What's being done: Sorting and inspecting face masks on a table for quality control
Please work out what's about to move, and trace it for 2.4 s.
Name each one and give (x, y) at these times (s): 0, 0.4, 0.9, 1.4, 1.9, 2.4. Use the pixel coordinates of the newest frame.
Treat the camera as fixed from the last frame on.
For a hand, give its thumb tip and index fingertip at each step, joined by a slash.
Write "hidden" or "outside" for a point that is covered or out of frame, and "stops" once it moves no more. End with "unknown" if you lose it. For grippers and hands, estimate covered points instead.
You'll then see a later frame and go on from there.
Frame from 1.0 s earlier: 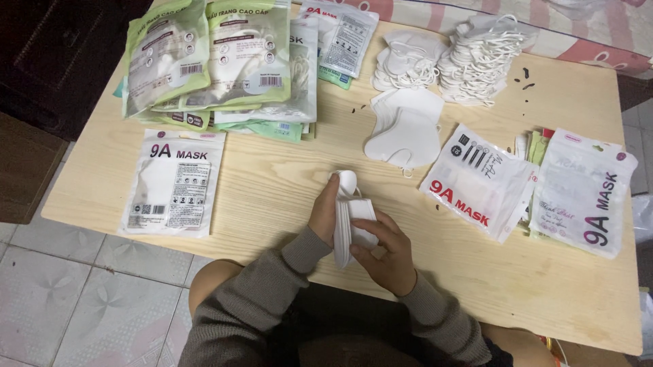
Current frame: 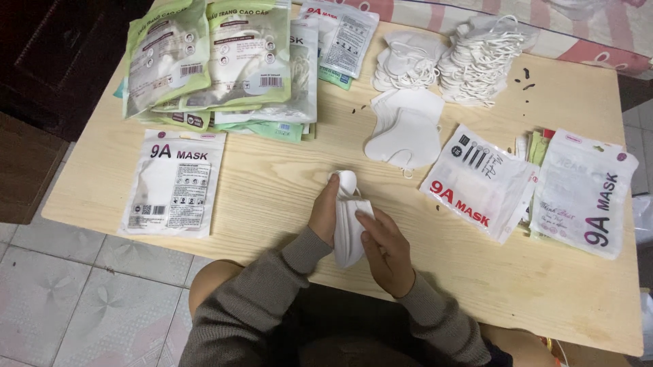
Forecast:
stack of white face masks: (350, 219) (350, 219) (349, 212) (362, 180) (358, 181) (451, 190)
left hand: (335, 177)/(352, 180) (336, 176)/(351, 180) (341, 174)/(338, 173) (359, 207)/(353, 183) (350, 207)/(352, 198) (376, 204)/(378, 180)
right hand: (366, 234)/(359, 213) (353, 242)/(361, 213) (363, 230)/(376, 199) (385, 215)/(397, 193) (374, 207)/(382, 186) (475, 209)/(492, 179)

